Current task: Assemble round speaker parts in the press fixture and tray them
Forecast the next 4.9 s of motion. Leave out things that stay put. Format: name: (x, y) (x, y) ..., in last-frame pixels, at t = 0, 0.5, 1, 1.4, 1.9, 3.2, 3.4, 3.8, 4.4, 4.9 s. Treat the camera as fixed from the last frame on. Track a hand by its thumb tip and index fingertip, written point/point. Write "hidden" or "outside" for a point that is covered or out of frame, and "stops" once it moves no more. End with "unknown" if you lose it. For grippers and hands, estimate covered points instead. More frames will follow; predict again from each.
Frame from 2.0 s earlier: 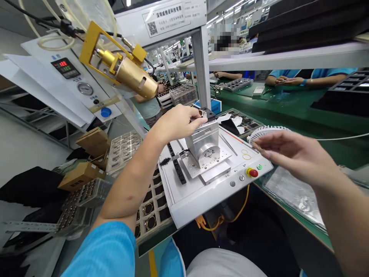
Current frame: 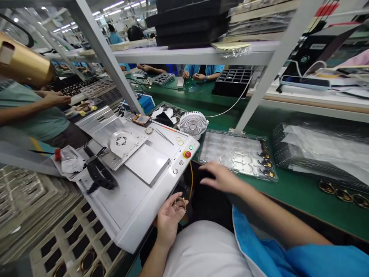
rose-gold round case: (180, 204) (183, 211) (183, 215) (184, 224) (172, 224) (179, 221) (177, 222) (168, 218) (169, 220) (170, 221)
black disc with flex cable: (265, 148) (262, 152) (232, 169) (170, 203) (154, 209) (161, 203) (156, 209) (151, 226) (156, 225) (156, 224)
left hand: (182, 210)/(177, 195) (187, 217)/(182, 202) (187, 220)/(182, 204) (191, 245)/(182, 197) (172, 237)/(171, 199) (189, 230)/(179, 201) (187, 235)/(173, 205) (177, 233)/(163, 208) (179, 233)/(162, 212) (177, 232)/(163, 214)
right hand: (205, 183)/(201, 170) (262, 158)/(262, 156) unknown

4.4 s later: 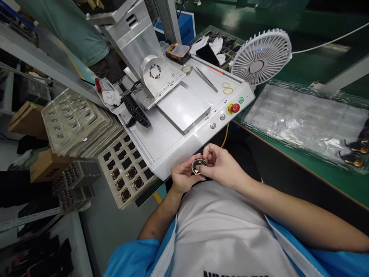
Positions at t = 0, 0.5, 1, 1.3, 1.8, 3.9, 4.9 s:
rose-gold round case: (199, 167) (199, 168) (192, 159) (195, 162) (197, 158) hidden hidden
rose-gold round case: hidden hidden hidden hidden hidden (153, 16) (252, 77)
rose-gold round case: (131, 172) (131, 172) (131, 172) (131, 172) (131, 172) (122, 173) (142, 11)
black disc with flex cable: (199, 167) (199, 167) (193, 158) (195, 161) (197, 158) hidden hidden
left hand: (205, 180)/(193, 158) (205, 179)/(193, 160) (196, 168)/(186, 153) (205, 171)/(192, 151) (207, 167)/(189, 144) (124, 172)/(122, 181) outside/(141, 17)
right hand: (198, 169)/(205, 159) (192, 171)/(205, 167) (189, 154)/(200, 151) (202, 101)/(214, 107) (198, 162)/(206, 164) unknown

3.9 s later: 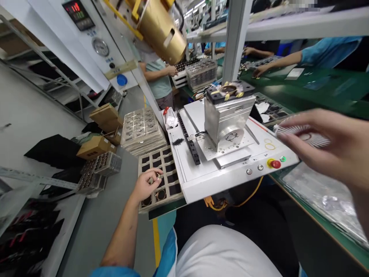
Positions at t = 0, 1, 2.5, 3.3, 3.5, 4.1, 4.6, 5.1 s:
rose-gold round case: (229, 88) (303, 143) (280, 182) (233, 204) (237, 206) (232, 210) (229, 211) (223, 204)
rose-gold round case: (157, 176) (228, 89) (221, 92) hidden hidden hidden hidden hidden
black disc with flex cable: hidden hidden hidden outside outside (254, 192) (244, 186) (235, 182)
left hand: (162, 177)/(157, 184) (239, 84)/(232, 97) (245, 197)/(243, 190) (240, 209)/(238, 195) (243, 213)/(242, 198) (235, 218)/(242, 189) (234, 221)/(234, 185) (230, 212)/(229, 182)

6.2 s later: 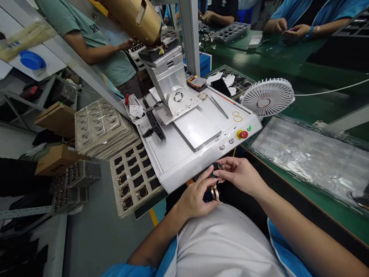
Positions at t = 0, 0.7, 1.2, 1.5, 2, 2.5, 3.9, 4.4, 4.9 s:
rose-gold round case: (215, 193) (205, 184) (206, 185) (206, 184) (207, 184) (202, 178) hidden hidden hidden
black disc with flex cable: (217, 166) (208, 183) (207, 184) (207, 184) (208, 183) (201, 177) hidden hidden hidden
left hand: (219, 204)/(219, 181) (211, 198)/(202, 174) (211, 198)/(201, 175) (210, 197)/(199, 175) (211, 194)/(201, 176) (211, 189)/(200, 165) (220, 198)/(218, 189) (156, 200)/(149, 198) (148, 190)/(146, 199)
right hand: (211, 174)/(212, 168) (204, 187)/(214, 182) (205, 187)/(214, 180) (204, 186)/(213, 177) (201, 185)/(212, 184) (215, 124)/(226, 130) unknown

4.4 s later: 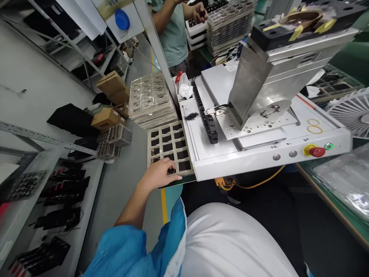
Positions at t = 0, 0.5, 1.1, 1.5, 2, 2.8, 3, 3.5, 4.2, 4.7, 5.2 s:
rose-gold round case: (301, 18) (301, 18) (284, 26) outside (346, 163) (312, 166) (306, 174) (263, 182) (263, 191) (271, 196) (257, 193)
rose-gold round case: (171, 169) (170, 168) (169, 164) (214, 57) (284, 31) (270, 36) (270, 36) hidden hidden hidden hidden
black disc with flex cable: hidden hidden hidden hidden hidden hidden hidden outside outside outside (327, 155)
left hand: (183, 179)/(175, 175) (176, 168)/(172, 175) (173, 164)/(168, 172) (222, 63)/(220, 68) (324, 32)/(311, 27) (264, 169)/(260, 158) (264, 189)/(262, 178) (266, 192)/(262, 174) (267, 201)/(267, 184) (268, 205)/(285, 183) (257, 209)/(259, 166)

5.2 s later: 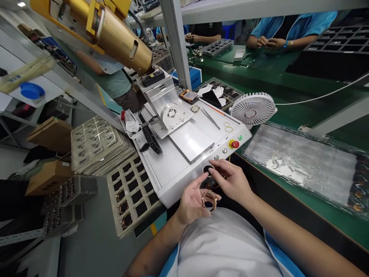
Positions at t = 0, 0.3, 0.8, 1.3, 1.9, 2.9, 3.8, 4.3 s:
rose-gold round case: (209, 201) (208, 201) (197, 193) (215, 198) (213, 198) (203, 189) (205, 190) (198, 186)
black disc with flex cable: (208, 169) (204, 172) (197, 168) (205, 166) (212, 173) (206, 186) (208, 186) (198, 185)
left hand: (209, 217)/(207, 173) (206, 217)/(201, 170) (199, 204)/(197, 168) (222, 210)/(207, 173) (218, 209)/(217, 188) (209, 202)/(199, 180) (211, 203)/(200, 183) (203, 194)/(198, 177)
right hand: (210, 168)/(207, 163) (212, 170)/(209, 173) (209, 143)/(215, 147) (205, 171)/(203, 167) (209, 177)/(210, 174) (202, 190)/(210, 184) (199, 191)/(212, 190) (206, 143)/(216, 148)

